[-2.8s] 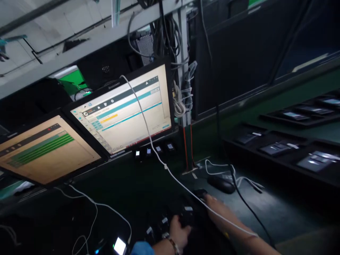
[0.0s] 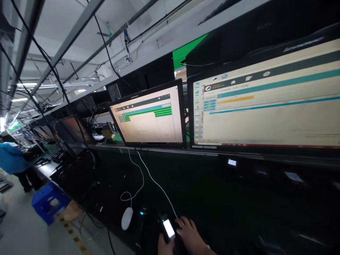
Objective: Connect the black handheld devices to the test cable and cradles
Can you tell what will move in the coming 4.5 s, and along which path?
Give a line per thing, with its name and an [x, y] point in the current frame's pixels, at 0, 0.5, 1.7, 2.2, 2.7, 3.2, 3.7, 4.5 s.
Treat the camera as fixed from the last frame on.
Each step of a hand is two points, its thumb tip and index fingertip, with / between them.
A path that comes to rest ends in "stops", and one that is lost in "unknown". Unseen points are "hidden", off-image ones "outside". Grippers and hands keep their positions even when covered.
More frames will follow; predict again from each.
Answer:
barcode scanner with blue light: [142, 216] [142, 216] [206, 243] [198, 233] [174, 220] [155, 209] stops
white test cable: [158, 186] [170, 177] [179, 180] [178, 179] [173, 184] [176, 183] [176, 184] [167, 178]
black handheld device: [168, 229] [170, 222] [172, 231] [172, 231] [172, 231] [172, 231] [172, 231] hidden
black handheld device: outside outside outside outside outside [209, 252] [193, 236] [170, 223]
left hand: [175, 236]/[170, 233] [172, 227]/[172, 226] outside [193, 249]/outside unknown
right hand: [180, 233]/[177, 236] [193, 215]/[191, 218] [226, 224]/[219, 217] [223, 225]/[216, 220] [216, 234]/[204, 225] [216, 233]/[207, 226] [208, 234]/[201, 226] [187, 232]/[190, 240]

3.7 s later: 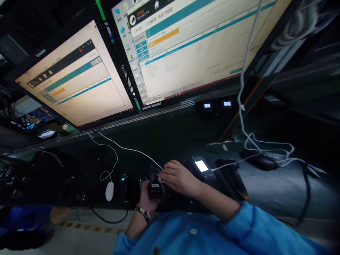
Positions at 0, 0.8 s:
white test cable: [137, 151] [128, 149]
black handheld device: [155, 183] [136, 185]
left hand: [152, 178]/[160, 182] [128, 180]/[142, 180]
right hand: [160, 179]/[156, 176] [146, 187]/[149, 192]

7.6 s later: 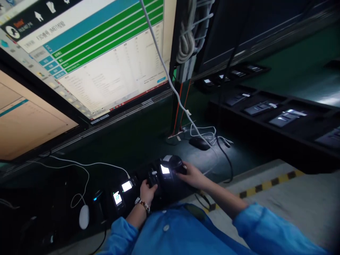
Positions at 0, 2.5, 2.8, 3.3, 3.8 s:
black barcode scanner: [174, 164] [180, 158] [173, 166] [166, 199] [161, 201]
black handheld device: [154, 179] outside outside outside outside
left hand: [158, 184]/[152, 180] [141, 198]/[137, 187] [138, 201]/[135, 182] [131, 194]/[138, 182] [137, 190]/[144, 182]
right hand: [175, 172]/[172, 164] [182, 163]/[183, 163] [176, 173]/[176, 167] [172, 209]/[160, 198] [180, 208]/[164, 196]

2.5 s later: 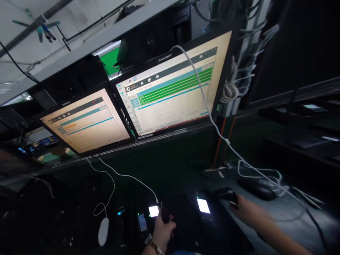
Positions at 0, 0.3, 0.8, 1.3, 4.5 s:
black barcode scanner: [227, 196] [217, 199] [209, 235] [202, 235] hidden
black handheld device: [165, 215] [170, 214] [175, 227] stops
left hand: [174, 224]/[169, 210] [169, 227]/[167, 205] [162, 215]/[171, 205] [170, 212]/[179, 207] unknown
right hand: [230, 202]/[231, 203] [222, 209]/[222, 202] [218, 251]/[200, 232] [231, 254]/[207, 231] [158, 203]/[156, 206]

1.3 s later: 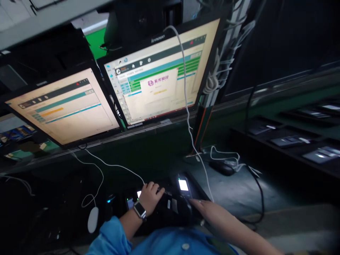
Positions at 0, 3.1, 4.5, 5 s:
black barcode scanner: [183, 208] hidden [202, 178] [202, 178]
white test cable: [121, 166] [123, 170] [125, 176] [120, 172]
black handheld device: [184, 188] [184, 188] [184, 188] [167, 159]
black handheld device: [130, 204] [130, 204] [130, 204] [129, 174]
black handheld device: [140, 195] hidden [149, 193] [143, 167]
black handheld device: [169, 204] [169, 204] [169, 204] [155, 154]
black slotted tray: [160, 200] [160, 200] [160, 200] [149, 166]
right hand: [204, 219]/[187, 205] [146, 189]/[144, 191] [145, 201]/[146, 202] [147, 203]/[149, 202]

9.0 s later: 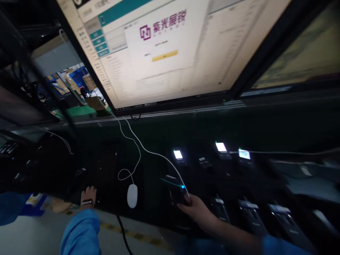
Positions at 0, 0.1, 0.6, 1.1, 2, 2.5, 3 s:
barcode scanner with blue light: [175, 187] [185, 185] [217, 194] outside outside [183, 208] [188, 223]
white test cable: [158, 154] [165, 152] [178, 150] [204, 156] [197, 167] [153, 163] [160, 163]
black handheld device: hidden [91, 189] [164, 192] [180, 198] [179, 217] outside outside
left hand: [93, 196]/[97, 192] [95, 196]/[97, 191] [164, 186]/[163, 182] [194, 201]/[175, 189] [193, 219]/[175, 203] unknown
right hand: [175, 203]/[180, 204] [183, 204]/[192, 204] [207, 213]/[214, 210] [277, 240]/[276, 233] outside [169, 202]/[182, 207] [185, 195]/[186, 210]

